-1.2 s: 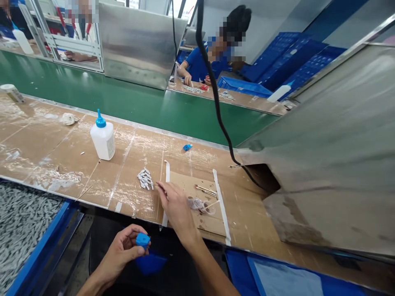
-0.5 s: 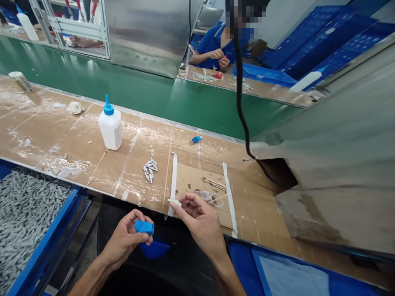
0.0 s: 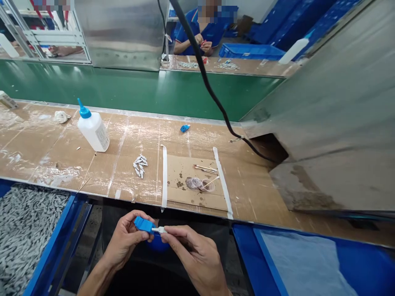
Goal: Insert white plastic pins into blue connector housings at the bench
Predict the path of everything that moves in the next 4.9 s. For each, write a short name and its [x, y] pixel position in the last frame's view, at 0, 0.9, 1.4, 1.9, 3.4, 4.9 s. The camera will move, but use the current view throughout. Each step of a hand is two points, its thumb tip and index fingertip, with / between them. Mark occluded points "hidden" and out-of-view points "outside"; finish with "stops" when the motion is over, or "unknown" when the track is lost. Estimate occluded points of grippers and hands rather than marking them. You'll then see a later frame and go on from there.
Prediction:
white plastic pin: [159, 230] [159, 232] [161, 232] [161, 222] [153, 234] [160, 235]
left hand: [152, 234]/[148, 220] [149, 236]/[148, 218] [150, 234]/[153, 221] [138, 210]/[146, 219] [141, 224]/[146, 230] [148, 221]/[154, 229]
right hand: [164, 236]/[161, 232] [162, 235]/[161, 235] [161, 234]/[160, 233] [165, 230]/[159, 222] [157, 242]/[151, 239] [170, 244]/[161, 235]

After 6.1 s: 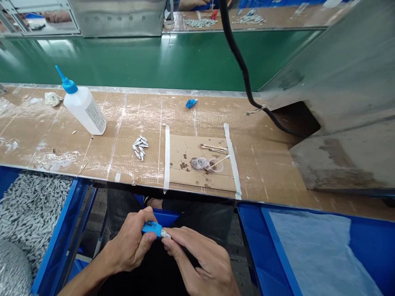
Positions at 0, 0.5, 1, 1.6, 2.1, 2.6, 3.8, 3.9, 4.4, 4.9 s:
blue connector housing: [152, 229] [156, 222] [153, 226] [155, 233] [169, 215] [172, 217] [168, 205] [167, 206] [165, 201] [168, 195]
white plastic pin: [165, 234] [168, 229] [167, 230] [170, 239] [184, 220] [184, 221] [203, 163] [203, 163] [210, 159] [185, 200]
left hand: [151, 232]/[156, 226] [156, 218]/[159, 224] [152, 230]/[158, 223] [153, 233]/[159, 233] [166, 212]/[172, 213] [174, 215]/[175, 219] [167, 199]/[170, 208] [167, 199]/[170, 209] [163, 193]/[168, 204] [165, 187]/[170, 196]
right hand: [168, 239]/[161, 236] [169, 234]/[163, 234] [169, 234]/[164, 228] [174, 245]/[166, 253] [188, 221]/[180, 218] [186, 222]/[184, 239] [206, 160]/[219, 171] [206, 160]/[219, 172] [214, 157]/[216, 167] [190, 203]/[194, 217]

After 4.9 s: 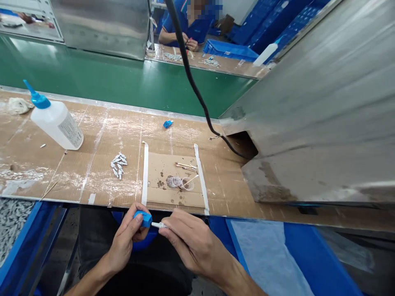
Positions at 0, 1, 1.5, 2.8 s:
blue connector housing: [143, 219] [138, 218] [142, 225] [135, 269]
white plastic pin: [159, 225] [157, 227] [155, 231] [150, 271]
left hand: [141, 211]/[146, 219] [136, 211]/[142, 219] [140, 222]/[145, 225] [134, 280]/[143, 260]
right hand: [163, 229]/[167, 243] [161, 230]/[164, 246] [155, 235]/[159, 250] [153, 273]/[149, 267]

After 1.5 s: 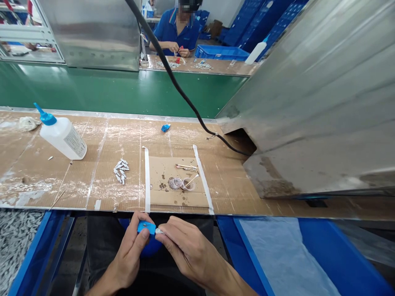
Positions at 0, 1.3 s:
blue connector housing: [147, 228] [142, 270]
white plastic pin: [159, 232] [157, 271]
left hand: [145, 224]/[150, 227] [142, 281]/[149, 261]
right hand: [159, 235]/[164, 250] [159, 273]/[155, 267]

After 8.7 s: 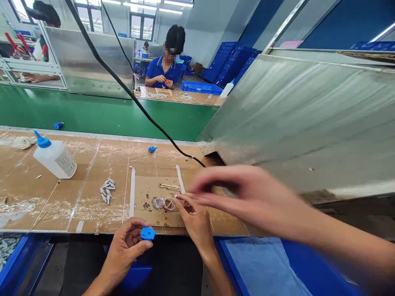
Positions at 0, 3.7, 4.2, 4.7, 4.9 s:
blue connector housing: [147, 234] hidden hidden [113, 237] [117, 239]
white plastic pin: [175, 197] [132, 246] [130, 245] [132, 244] [136, 243]
right hand: [152, 196]/[153, 192] [131, 250]/[129, 239] [128, 250]/[127, 239] [130, 249]/[131, 239] [137, 248]/[136, 239]

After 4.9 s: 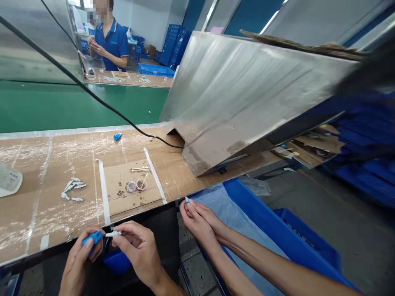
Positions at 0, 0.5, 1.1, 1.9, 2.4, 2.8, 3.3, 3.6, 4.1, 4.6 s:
blue connector housing: [93, 239] [102, 244] [98, 255] [103, 241] [109, 232] [109, 233] [111, 215] [113, 212] [114, 215] [112, 227]
white plastic pin: [114, 234] [117, 240] [112, 252] [140, 218] [132, 186] [132, 187] [138, 180] [129, 199] [124, 207] [123, 223]
left hand: [95, 232]/[102, 233] [101, 240]/[108, 245] [104, 250]/[106, 254] [99, 231]/[109, 241] [106, 225]/[114, 236] [106, 225]/[115, 235] [108, 211]/[117, 214] [111, 208]/[118, 210] [112, 213]/[119, 214] [112, 228]/[118, 223]
right hand: [114, 239]/[113, 231] [118, 244]/[114, 239] [113, 254]/[107, 248] [140, 217]/[139, 213] [136, 184]/[134, 186] [136, 184]/[136, 190] [141, 180]/[138, 179] [134, 197]/[130, 197] [128, 206]/[124, 206] [126, 224]/[119, 224]

